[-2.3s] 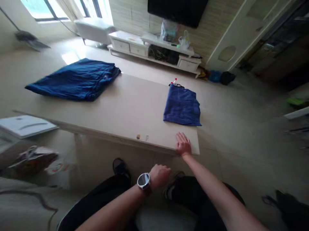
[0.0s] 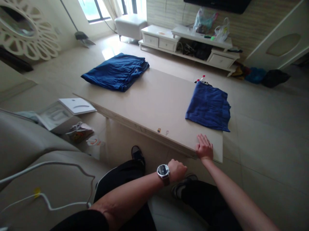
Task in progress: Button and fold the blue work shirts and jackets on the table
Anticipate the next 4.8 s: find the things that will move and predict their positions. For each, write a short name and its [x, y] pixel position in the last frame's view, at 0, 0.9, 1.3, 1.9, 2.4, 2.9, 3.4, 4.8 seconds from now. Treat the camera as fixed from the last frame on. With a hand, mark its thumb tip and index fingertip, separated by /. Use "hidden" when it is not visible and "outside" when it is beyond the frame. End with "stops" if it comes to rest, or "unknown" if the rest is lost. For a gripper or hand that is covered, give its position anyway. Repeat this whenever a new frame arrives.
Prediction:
left hand: [184, 175]/[183, 173] [184, 175]/[183, 174] [184, 175]/[183, 174] [184, 176]/[183, 174] [184, 175]/[183, 174] [184, 175]/[183, 174] [183, 175]/[182, 173] [16, 208]/[6, 210]

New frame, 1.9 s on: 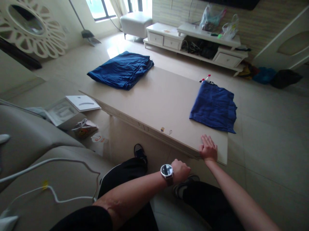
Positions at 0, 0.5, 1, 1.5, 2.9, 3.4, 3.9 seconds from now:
left hand: [187, 176]/[186, 174] [187, 176]/[186, 175] [187, 175]/[186, 175] [186, 175]/[185, 173] [26, 198]/[17, 199] unknown
right hand: [203, 146]/[201, 136] [202, 144]/[202, 136] [202, 144]/[201, 136] [203, 145]/[201, 136] [202, 144]/[202, 134] [204, 149]/[204, 137] [204, 154]/[205, 142]

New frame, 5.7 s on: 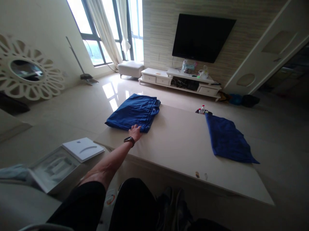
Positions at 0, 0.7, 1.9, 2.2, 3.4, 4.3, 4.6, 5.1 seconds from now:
blue work shirt with yellow reflective stripes: [134, 112] [124, 87] hidden [220, 191] [207, 41] [185, 164] [186, 163] [184, 150]
left hand: [141, 134]/[142, 128] [65, 7]/[88, 35] outside/[150, 218] outside/[164, 207] outside [142, 182]/[146, 176] [143, 185]/[146, 183] [178, 176]/[179, 168]

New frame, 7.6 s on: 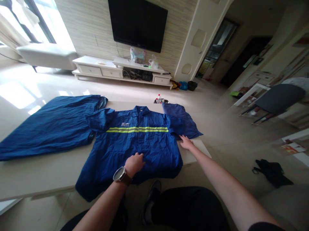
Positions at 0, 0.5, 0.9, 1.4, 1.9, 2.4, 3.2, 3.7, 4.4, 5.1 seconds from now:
blue work shirt with yellow reflective stripes: [135, 144] [139, 150] [140, 151] [144, 150] [142, 145] stops
left hand: [144, 162]/[143, 159] [145, 181]/[144, 184] [148, 190]/[141, 180] [147, 184]/[146, 186] [145, 163]/[143, 164] [150, 173]/[147, 164] [149, 169]/[150, 171] [153, 172]/[152, 178] [146, 172]/[149, 175] [145, 172]/[146, 177]
right hand: [181, 142]/[179, 135] [183, 182]/[178, 175] [178, 194]/[175, 194] [149, 208]/[145, 188] [145, 182]/[145, 179] [149, 165]/[151, 168] [150, 166]/[152, 168] [151, 167]/[154, 170] [150, 167]/[152, 170] [149, 170]/[152, 173]

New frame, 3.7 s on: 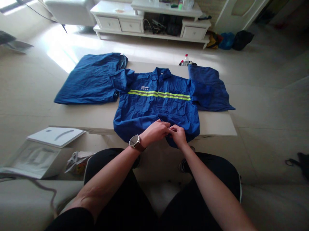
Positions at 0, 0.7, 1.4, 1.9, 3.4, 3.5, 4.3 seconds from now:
left hand: [167, 132]/[166, 137] [161, 131]/[163, 134] [160, 131]/[161, 135] [148, 142]/[152, 143] [157, 124]/[160, 123] [158, 124]/[161, 123] [155, 132]/[159, 132]
right hand: [166, 128]/[168, 132] [165, 127]/[167, 131] [164, 129]/[167, 133] [174, 124]/[175, 128] [163, 122]/[163, 123] [163, 121]/[163, 123] [165, 123]/[168, 125]

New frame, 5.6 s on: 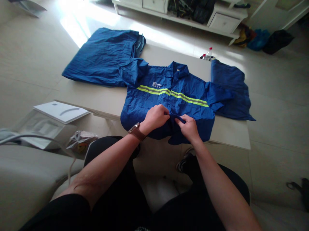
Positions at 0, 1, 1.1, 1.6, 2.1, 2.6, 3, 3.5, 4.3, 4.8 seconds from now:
left hand: [166, 116]/[169, 118] [167, 122]/[170, 124] [168, 123]/[172, 125] [169, 126]/[165, 125] [163, 117]/[164, 116] [168, 120]/[170, 118] [169, 121]/[171, 123] [169, 122]/[169, 125] [168, 121]/[168, 124] [168, 119]/[172, 119]
right hand: [176, 118]/[175, 122] [173, 121]/[173, 123] [175, 121]/[175, 124] [182, 125]/[183, 119] [176, 121]/[181, 118] [174, 121]/[171, 122] [175, 121]/[173, 122] [176, 120]/[173, 121] [177, 120]/[173, 120] [173, 119]/[173, 119]

